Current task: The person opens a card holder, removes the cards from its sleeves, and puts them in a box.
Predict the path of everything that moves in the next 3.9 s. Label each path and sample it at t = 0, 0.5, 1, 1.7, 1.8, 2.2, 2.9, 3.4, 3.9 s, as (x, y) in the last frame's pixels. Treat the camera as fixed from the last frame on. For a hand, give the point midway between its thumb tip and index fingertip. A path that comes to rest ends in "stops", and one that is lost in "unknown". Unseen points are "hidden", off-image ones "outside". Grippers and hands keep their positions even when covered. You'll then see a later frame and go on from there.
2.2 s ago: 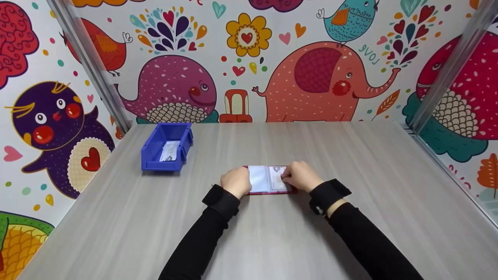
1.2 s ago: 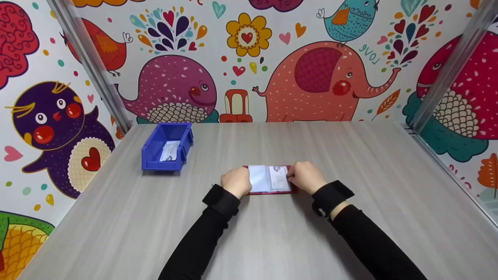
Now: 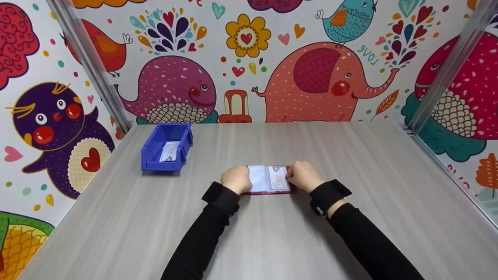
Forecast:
white printed card: (278, 178) (278, 178) (278, 178) (278, 178) (278, 178) (278, 178) (277, 178) (273, 177) (266, 175)
left hand: (247, 185) (262, 185) (265, 187) (265, 188) (266, 188) (269, 186) (269, 186) (264, 188) (253, 186)

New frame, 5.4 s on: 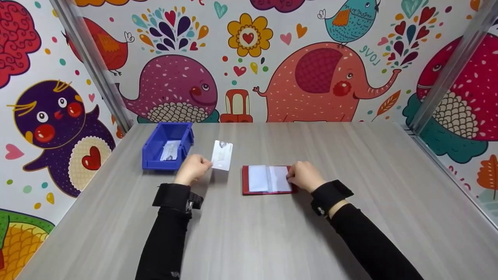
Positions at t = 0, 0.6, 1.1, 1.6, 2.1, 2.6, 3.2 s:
white printed card: (222, 156) (201, 150) (183, 145) (165, 143) (161, 145) (171, 150) (171, 150)
left hand: (209, 170) (189, 165) (172, 161) (159, 162) (158, 163) (162, 163) (167, 165)

